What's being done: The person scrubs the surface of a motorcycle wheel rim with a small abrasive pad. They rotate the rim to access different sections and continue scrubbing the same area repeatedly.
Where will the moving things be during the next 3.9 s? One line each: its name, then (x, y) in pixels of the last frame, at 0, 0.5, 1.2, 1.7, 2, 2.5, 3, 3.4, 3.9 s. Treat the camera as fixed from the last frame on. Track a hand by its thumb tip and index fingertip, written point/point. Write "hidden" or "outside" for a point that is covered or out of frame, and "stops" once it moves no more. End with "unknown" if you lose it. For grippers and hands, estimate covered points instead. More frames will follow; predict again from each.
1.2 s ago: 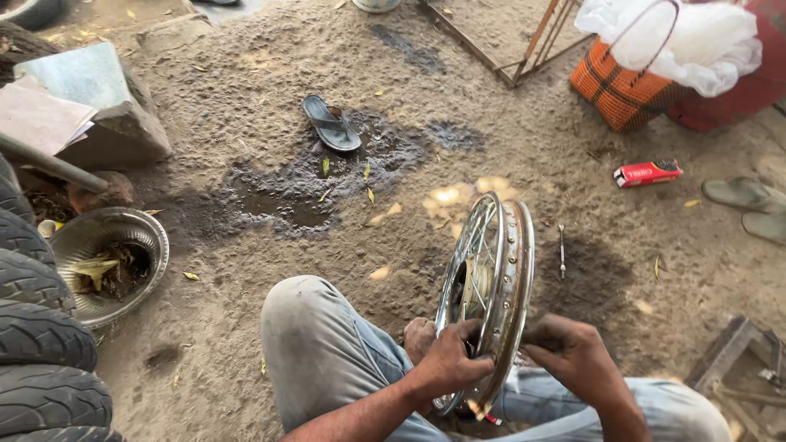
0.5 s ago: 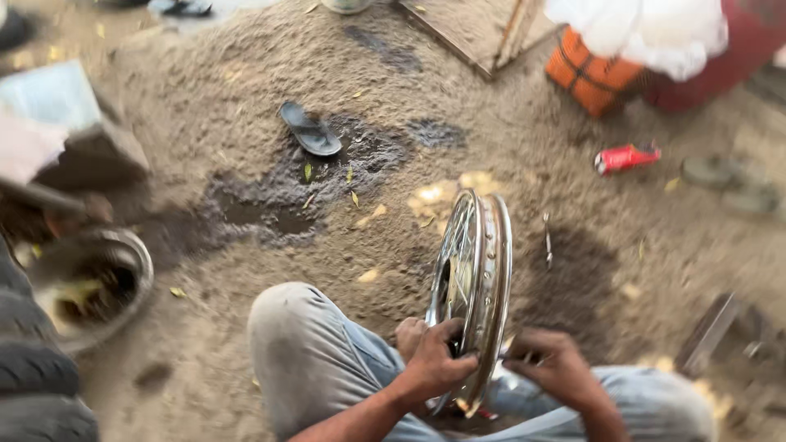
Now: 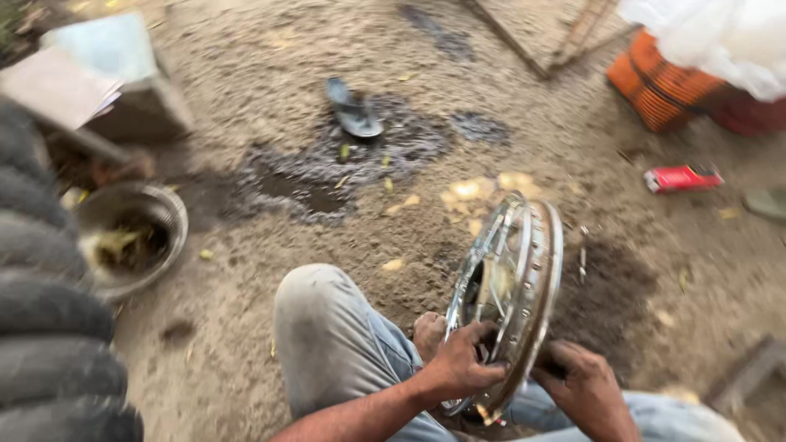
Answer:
chrome spoked motorcycle wheel rim: (504, 304) (502, 307) (505, 303) (506, 302) (504, 303) (506, 303) (501, 299) (496, 289) (494, 296)
left hand: (506, 371)/(497, 332) (502, 371)/(497, 342) (507, 369)/(502, 340) (504, 369)/(503, 340) (501, 365)/(494, 328) (505, 363)/(498, 339) (524, 340)/(515, 315) (506, 318)/(497, 309) (508, 327)/(505, 313)
right hand: (533, 371)/(536, 358) (509, 391)/(503, 371) (515, 380)/(508, 361) (528, 380)/(522, 363) (531, 366)/(527, 355) (515, 370)/(513, 356) (533, 344)/(531, 342) (519, 321)/(515, 317) (526, 300)/(526, 288)

